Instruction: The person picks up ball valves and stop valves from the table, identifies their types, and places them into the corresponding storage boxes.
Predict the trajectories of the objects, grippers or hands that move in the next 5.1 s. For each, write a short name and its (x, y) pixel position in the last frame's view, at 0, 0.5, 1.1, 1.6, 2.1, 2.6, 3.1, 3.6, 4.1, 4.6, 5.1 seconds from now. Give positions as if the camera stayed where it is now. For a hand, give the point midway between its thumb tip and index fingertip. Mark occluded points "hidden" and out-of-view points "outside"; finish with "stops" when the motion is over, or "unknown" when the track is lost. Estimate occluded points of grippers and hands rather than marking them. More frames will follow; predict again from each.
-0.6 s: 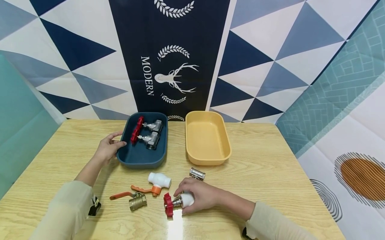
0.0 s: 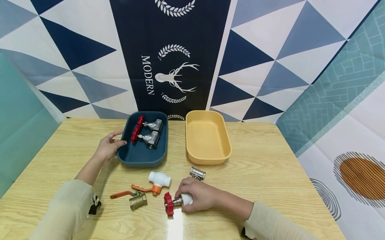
white stop valve with red handwheel: (180, 201) (179, 201) (181, 190) (180, 183) (177, 177) (175, 171) (173, 169) (170, 166) (166, 163) (162, 161) (161, 157)
right hand: (186, 205) (185, 205) (185, 194) (185, 188) (181, 181) (179, 175) (177, 172) (173, 170) (169, 168) (166, 164) (165, 160)

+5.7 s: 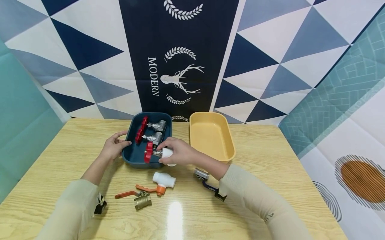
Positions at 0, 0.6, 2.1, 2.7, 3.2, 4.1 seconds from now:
white stop valve with red handwheel: (161, 153) (156, 152) (151, 146) stops
right hand: (165, 156) (160, 154) (155, 148) stops

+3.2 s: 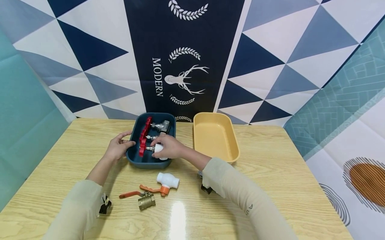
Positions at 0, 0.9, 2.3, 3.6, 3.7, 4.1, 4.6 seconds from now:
white stop valve with red handwheel: (153, 149) (153, 149) (150, 151) (148, 155) stops
right hand: (158, 151) (157, 151) (155, 154) (154, 158) stops

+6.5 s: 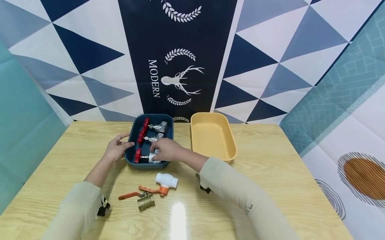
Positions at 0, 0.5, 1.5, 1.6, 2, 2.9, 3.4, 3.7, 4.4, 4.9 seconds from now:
left hand: (138, 139) (135, 135) (144, 125) (149, 125) (161, 126) (180, 127) (187, 128) (192, 129) (198, 133) (199, 135)
right hand: (157, 156) (161, 151) (184, 144) (187, 145) (196, 144) (219, 143) (226, 143) (227, 144) (230, 147) (230, 151)

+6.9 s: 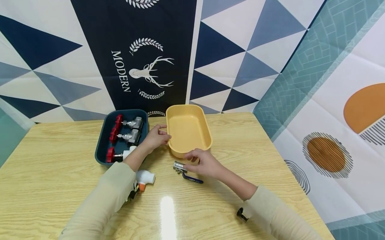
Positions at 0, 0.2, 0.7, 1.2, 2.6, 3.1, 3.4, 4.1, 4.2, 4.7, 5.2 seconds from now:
steel ball valve with blue lever: (181, 169) (181, 169) (181, 168) (181, 168) (179, 169) (181, 167) (183, 164) (186, 153) (186, 152) (187, 143) (188, 138)
right hand: (190, 164) (189, 165) (187, 169) (185, 169) (181, 168) (183, 167) (183, 164) (187, 153) (187, 152) (188, 144) (189, 139)

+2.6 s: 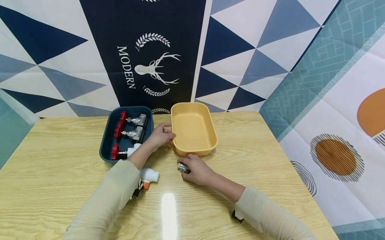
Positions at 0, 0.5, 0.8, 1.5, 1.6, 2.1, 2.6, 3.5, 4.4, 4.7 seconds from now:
steel ball valve with blue lever: (184, 168) (186, 166) (188, 164) (191, 152) (192, 151) (193, 142) (193, 137) (189, 128) (187, 120) (185, 119)
right hand: (186, 168) (188, 167) (189, 164) (193, 152) (193, 151) (194, 143) (194, 139) (191, 129) (190, 121) (189, 120)

